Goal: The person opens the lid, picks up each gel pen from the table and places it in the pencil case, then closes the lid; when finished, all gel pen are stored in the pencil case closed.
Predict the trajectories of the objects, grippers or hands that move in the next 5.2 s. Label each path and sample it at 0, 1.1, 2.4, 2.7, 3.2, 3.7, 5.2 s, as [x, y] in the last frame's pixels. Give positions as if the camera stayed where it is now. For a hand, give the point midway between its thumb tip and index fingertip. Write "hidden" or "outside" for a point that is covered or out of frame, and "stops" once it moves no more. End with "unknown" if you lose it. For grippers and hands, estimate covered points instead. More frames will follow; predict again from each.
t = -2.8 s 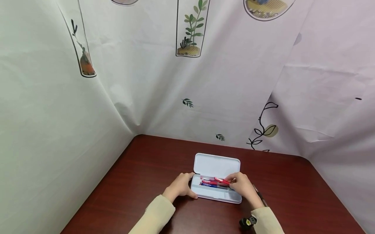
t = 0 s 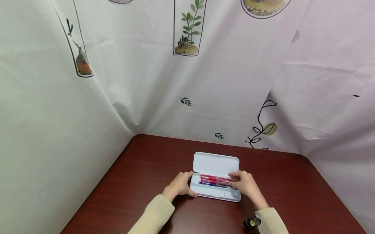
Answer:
black gel pen: hidden hidden [263, 200] [263, 199] [262, 198] [262, 195] [244, 184]
right hand: [229, 182] [246, 187] [260, 195] [261, 197] [261, 199] [262, 197] [245, 188]

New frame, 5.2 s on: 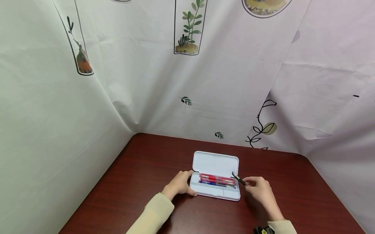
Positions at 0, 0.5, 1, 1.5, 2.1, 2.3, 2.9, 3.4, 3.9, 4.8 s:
black gel pen: [244, 183] [236, 182] [230, 182] [223, 181] [218, 180] stops
right hand: [245, 188] [238, 187] [233, 186] [226, 186] [220, 183] [218, 182] [218, 173] [218, 164] [215, 156] [216, 163]

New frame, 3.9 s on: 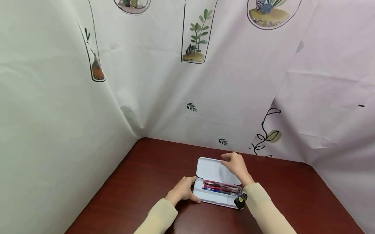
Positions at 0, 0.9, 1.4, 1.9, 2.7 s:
white hinged pencil case: [219, 183] [219, 184] [220, 189] [220, 193] [220, 192]
right hand: [220, 161] [220, 168] [219, 177] [217, 189] [220, 205]

